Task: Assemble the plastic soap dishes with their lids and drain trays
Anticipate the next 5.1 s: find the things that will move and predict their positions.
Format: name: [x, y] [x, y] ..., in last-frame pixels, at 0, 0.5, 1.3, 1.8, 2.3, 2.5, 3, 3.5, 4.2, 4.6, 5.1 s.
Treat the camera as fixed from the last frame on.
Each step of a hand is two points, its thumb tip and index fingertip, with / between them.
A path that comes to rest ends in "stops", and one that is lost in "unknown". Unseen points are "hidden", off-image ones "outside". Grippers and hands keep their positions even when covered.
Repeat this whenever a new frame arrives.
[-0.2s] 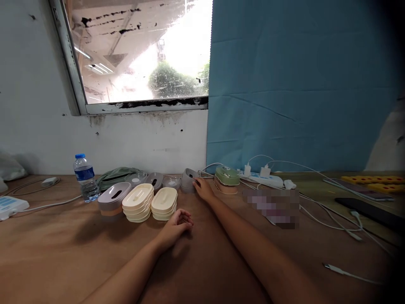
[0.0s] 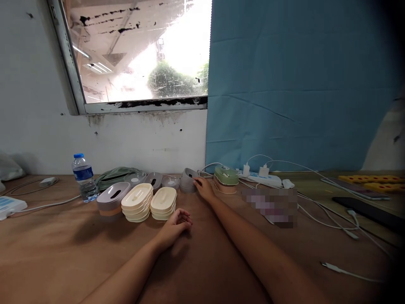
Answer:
gray slotted soap dish body: [189, 176] [193, 169] [220, 227] [232, 207] [222, 230] [219, 233] [215, 237] [215, 239] [214, 238] [213, 238] [214, 242]
cream drain tray: [163, 198] [163, 198] [165, 198] [189, 202] [214, 251] [213, 252] [213, 255] stops
clear lid with round sticker: [171, 180] [171, 180] [171, 180] [171, 180] [171, 180] [171, 180] [171, 180] [171, 180] [175, 180] [173, 168] [206, 222]
left hand: [191, 224]/[189, 217] [183, 220]/[186, 214] [168, 209]/[168, 202] [181, 218]/[180, 211] [193, 249]/[191, 233] [188, 237]/[187, 223] [195, 259]/[202, 229] [198, 261]/[202, 228] [172, 185]/[175, 179] [175, 172]/[172, 163] [184, 210]/[179, 202]
right hand: [193, 180]/[193, 178] [199, 178]/[196, 175] [233, 262]/[232, 235] [239, 223]/[242, 212] [234, 254]/[231, 222] [232, 261]/[226, 223] [232, 264]/[222, 219] [234, 271]/[221, 230] [235, 271]/[220, 230] [236, 272]/[220, 227] [227, 253]/[229, 209]

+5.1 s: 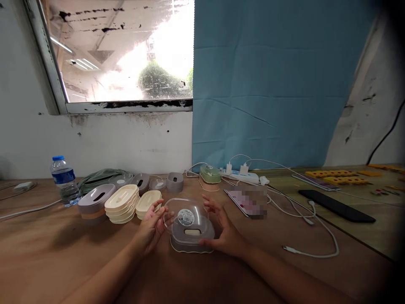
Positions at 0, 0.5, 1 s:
clear lid with round sticker: [185, 218] [192, 222] [193, 226]
left hand: [166, 208]/[162, 201] [170, 213]/[165, 209] [183, 232]/[181, 213]
right hand: [203, 245]/[206, 205] [208, 243]/[204, 212] [211, 246]/[206, 220]

